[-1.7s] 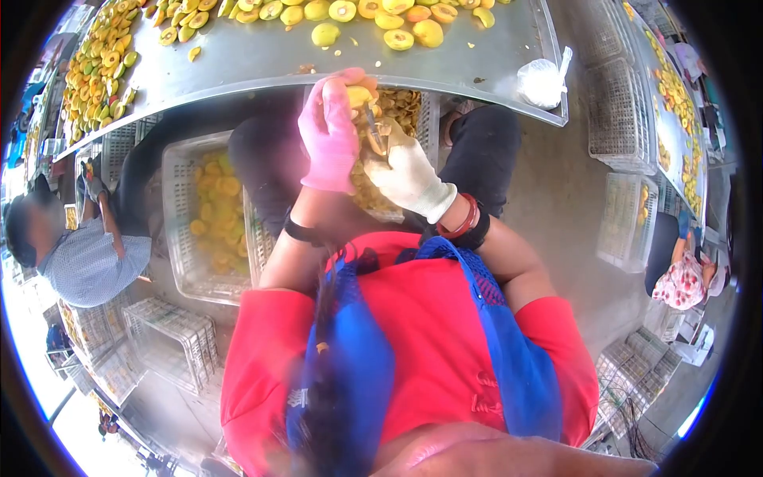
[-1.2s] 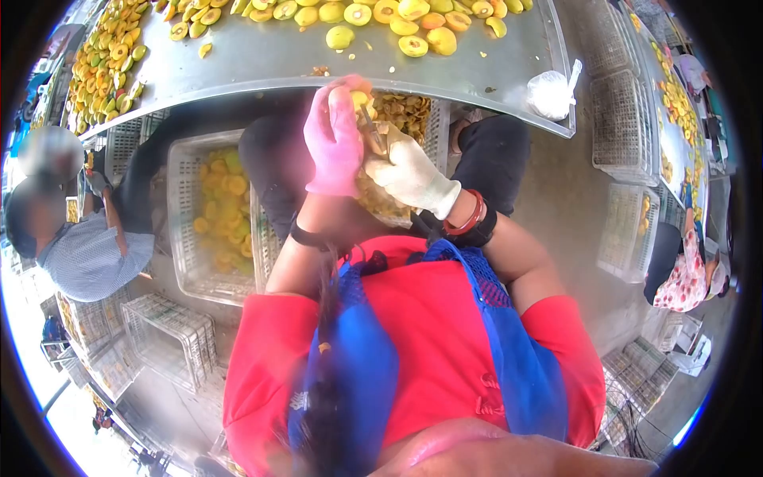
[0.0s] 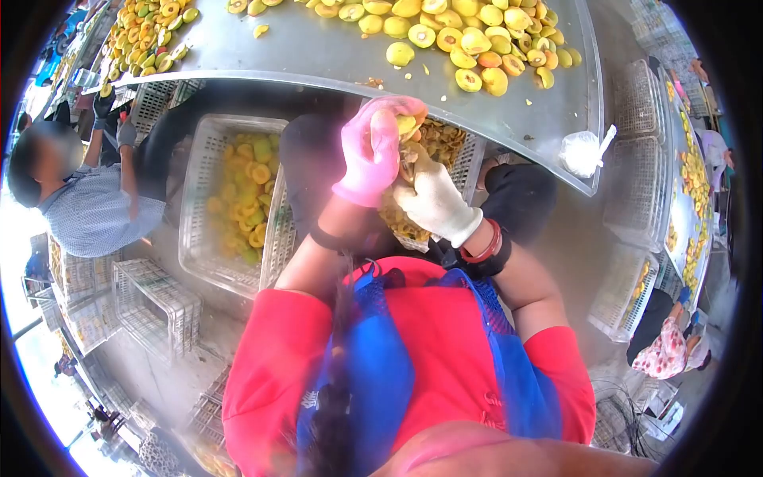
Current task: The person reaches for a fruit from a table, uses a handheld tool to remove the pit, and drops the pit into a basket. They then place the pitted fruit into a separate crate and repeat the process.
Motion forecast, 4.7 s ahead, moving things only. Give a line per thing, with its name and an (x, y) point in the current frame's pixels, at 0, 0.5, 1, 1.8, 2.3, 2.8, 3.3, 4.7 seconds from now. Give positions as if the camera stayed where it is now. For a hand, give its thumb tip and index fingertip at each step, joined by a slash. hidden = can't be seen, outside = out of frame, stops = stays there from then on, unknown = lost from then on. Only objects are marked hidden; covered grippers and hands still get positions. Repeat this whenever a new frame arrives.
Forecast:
metal pitting tool with wooden handle: (404, 165) (394, 168) (396, 197) (423, 179) (439, 162) (441, 148) (441, 150) (430, 149)
yellow peach half: (405, 125) (392, 137) (396, 165) hidden hidden hidden hidden hidden
yellow-green peach half: (399, 54) (399, 54) (399, 54) (401, 52) (400, 55) (404, 119) (402, 120) (409, 123)
left hand: (381, 111)/(412, 112) (364, 108)/(404, 120) (390, 144)/(412, 153) (412, 59)/(384, 37) (405, 62)/(408, 46) (397, 109)/(416, 93) (415, 119)/(411, 93) (393, 106)/(438, 107)
right hand: (394, 173)/(391, 157) (383, 191)/(380, 180) (384, 224)/(388, 225) (416, 195)/(417, 184) (429, 180)/(429, 178) (426, 164)/(424, 152) (428, 166)/(439, 144) (425, 164)/(430, 141)

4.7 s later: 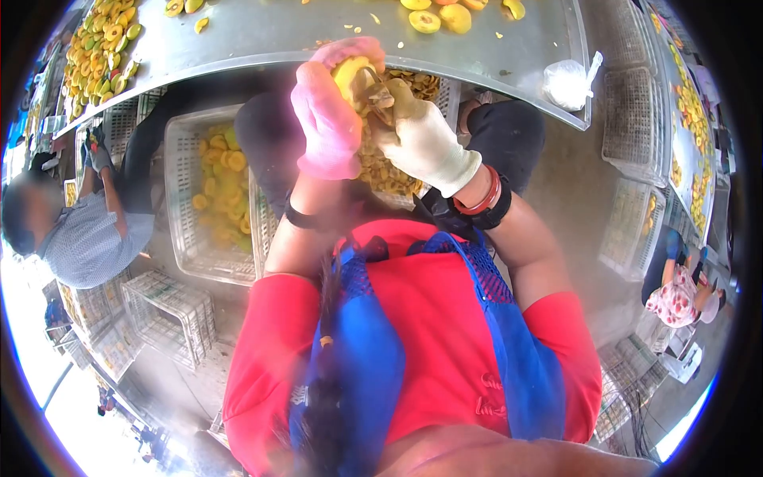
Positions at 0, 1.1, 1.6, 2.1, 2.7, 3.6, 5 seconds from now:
metal pitting tool with wooden handle: (378, 101) (379, 117) (379, 122) (376, 134) (375, 145) (404, 155) hidden
yellow-green peach half: (354, 79) (355, 87) (362, 89) (361, 100) (362, 119) hidden hidden
pile of peach halves: (439, 11) (439, 11) (439, 11) (439, 11) (439, 11) (439, 11) outside
left hand: (304, 67)/(368, 54) (291, 65)/(373, 62) (310, 48)/(380, 65) (304, 63)/(380, 75) (349, 111)/(380, 92) (180, 120)/(164, 123) (318, 19)/(306, 16)
right hand: (375, 120)/(376, 93) (376, 134)/(377, 120) (375, 148)/(362, 121) (363, 149)/(366, 143) (371, 179)/(364, 175) (410, 173)/(408, 156) outside

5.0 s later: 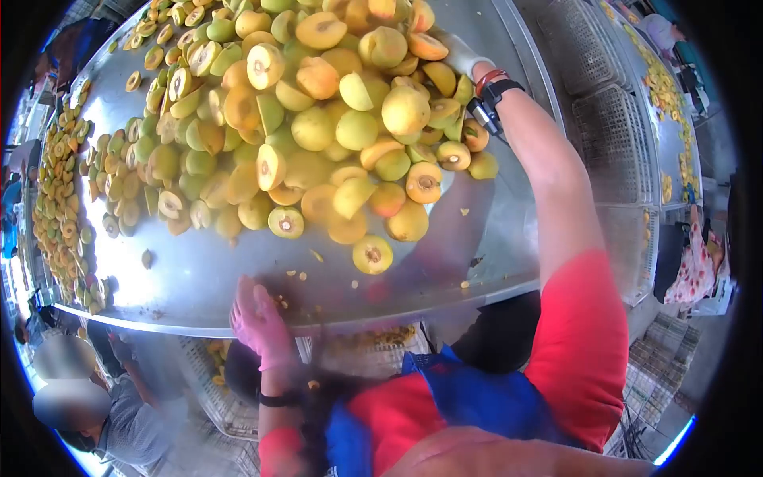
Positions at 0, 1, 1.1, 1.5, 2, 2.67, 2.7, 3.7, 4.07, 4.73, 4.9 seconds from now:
metal pitting tool with wooden handle: hidden (486, 132) (461, 153) (494, 70) (384, 93) (350, 14) (351, 12) (359, 287) (367, 407) (369, 436) (369, 428)
large orange-yellow peach half: hidden hidden hidden hidden hidden hidden hidden (351, 311) (345, 434) (334, 451) (344, 455)
pile of peach halves: (316, 119) (288, 189) (288, 188) (293, 200) (280, 202) (275, 178) (275, 178) (341, 405) stops
left hand: (257, 290)/(243, 279) (250, 297)/(240, 289) (251, 296)/(240, 288) (249, 296)/(240, 289) (251, 296)/(238, 287) (251, 297)/(237, 287) (250, 297)/(237, 286) (241, 335)/(210, 326) (346, 441)/(339, 414) (303, 463)/(314, 432) (328, 465)/(324, 440)
right hand: (418, 42)/(411, 30) (485, 158)/(490, 145) (467, 172)/(465, 157) (497, 86)/(495, 65) (405, 111)/(386, 81) (344, 33)/(355, 22) (345, 32)/(356, 23) (360, 339)/(354, 272) (364, 422)/(355, 392) (374, 442)/(375, 436) (373, 436)/(373, 430)

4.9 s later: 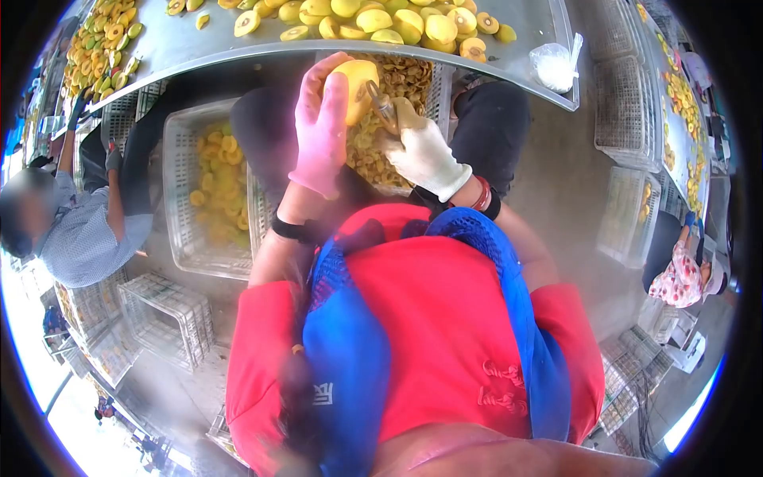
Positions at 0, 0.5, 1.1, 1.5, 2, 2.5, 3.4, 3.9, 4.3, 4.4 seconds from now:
metal pitting tool with wooden handle: (384, 109) (384, 107) (387, 96) (385, 110) (391, 114) (389, 132) (397, 97) (396, 107) (378, 120) (376, 125)
large orange-yellow peach half: (354, 91) (362, 79) (372, 67) (377, 74) (388, 77) (398, 99) (341, 69) (351, 75) (362, 73) (362, 72)
left hand: (336, 75)/(343, 58) (340, 69)/(346, 53) (352, 69)/(350, 40) (340, 63)/(368, 44) (351, 49)/(391, 48) (380, 69)/(408, 77) (291, 41)/(354, 39) (297, 41)/(357, 36) (325, 45)/(358, 35) (331, 49)/(356, 35)
right hand: (381, 134)/(387, 114) (381, 132)/(388, 112) (380, 125)/(388, 101) (379, 142)/(370, 121) (388, 138)/(387, 118) (386, 159)/(379, 157) (394, 125)/(404, 104) (392, 136)/(401, 120) (376, 146)/(379, 132) (375, 150)/(370, 128)

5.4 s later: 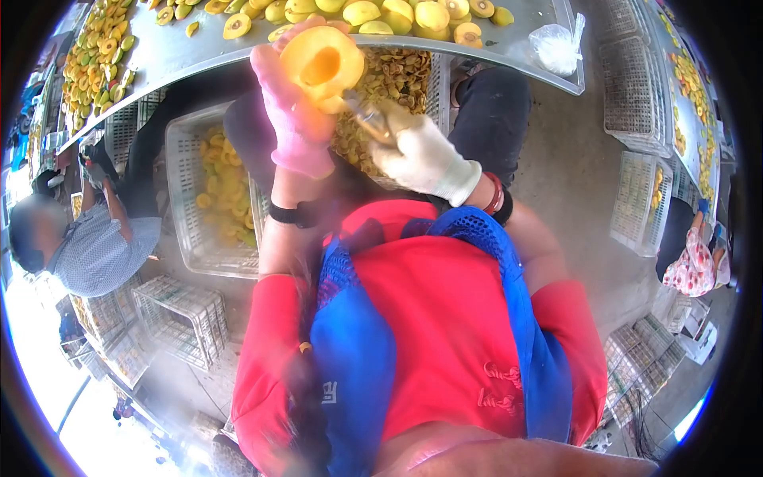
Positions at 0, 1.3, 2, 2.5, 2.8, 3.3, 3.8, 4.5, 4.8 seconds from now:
metal pitting tool with wooden handle: (368, 118) (375, 127) (373, 117) (383, 87) (384, 84) (378, 96) (374, 110) (369, 128) (366, 130)
large orange-yellow peach half: (322, 68) (317, 58) (316, 59) (330, 66) (339, 65) (338, 64) (341, 67) (334, 74) (333, 70)
left hand: (245, 57)/(316, 23) (244, 56)/(298, 15) (230, 62)/(306, 12) (237, 69)/(314, 12) (263, 71)/(315, 12) (271, 75)/(315, 11) (274, 66)/(330, 15) (217, 106)/(314, 15) (215, 102)/(309, 10)
right hand: (370, 147)/(376, 126) (382, 141)/(384, 125) (371, 143)/(374, 126) (388, 124)/(401, 96) (386, 121)/(401, 93) (375, 127)/(388, 103) (366, 140)/(378, 120) (372, 176)/(362, 162) (367, 179)/(352, 163)

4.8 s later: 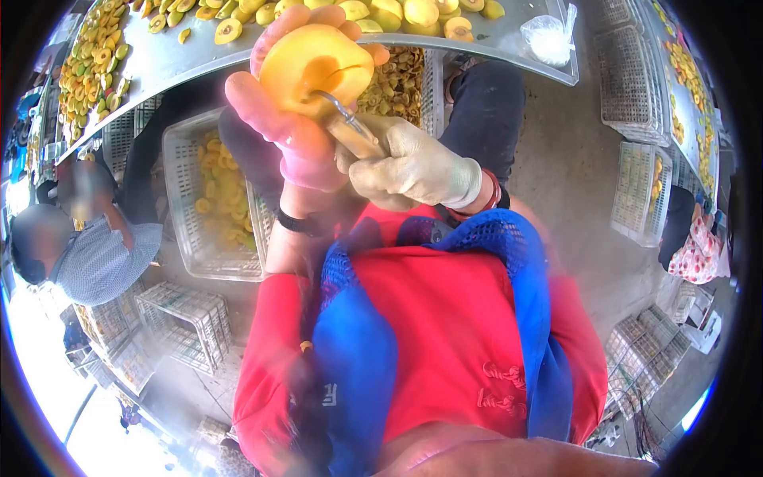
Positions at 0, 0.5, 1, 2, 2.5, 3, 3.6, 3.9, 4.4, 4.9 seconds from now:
metal pitting tool with wooden handle: (353, 129) (372, 148) (339, 192) (233, 356) (235, 425) (266, 425) (294, 423) (306, 422) (344, 114) (368, 75)
large orange-yellow peach half: (316, 70) (266, 92) (215, 373) (267, 57) (308, 47) (333, 46) (363, 41) (316, 44) (282, 61) (297, 70)
small peach slice: hidden (352, 125) (416, 384) (443, 405) (441, 437) (450, 426) (459, 415) (462, 410) hidden hidden
left hand: (202, 108)/(290, 13) (164, 233)/(190, 21) (132, 426)/(86, 275) (111, 145)/outside (164, 115)/outside (190, 79)/outside (417, 60)/outside (274, 52)/(292, 7) (205, 65)/(283, 21) (220, 70)/(289, 28)
right hand: (355, 177)/(340, 162) (366, 197)/(359, 156) (366, 286)/(391, 241) (324, 294)/(288, 250) (357, 333)/(296, 277) (382, 369)/(367, 322) (394, 366)/(404, 325) (398, 375)/(381, 346) (369, 150)/(358, 117) (388, 106)/(391, 79)

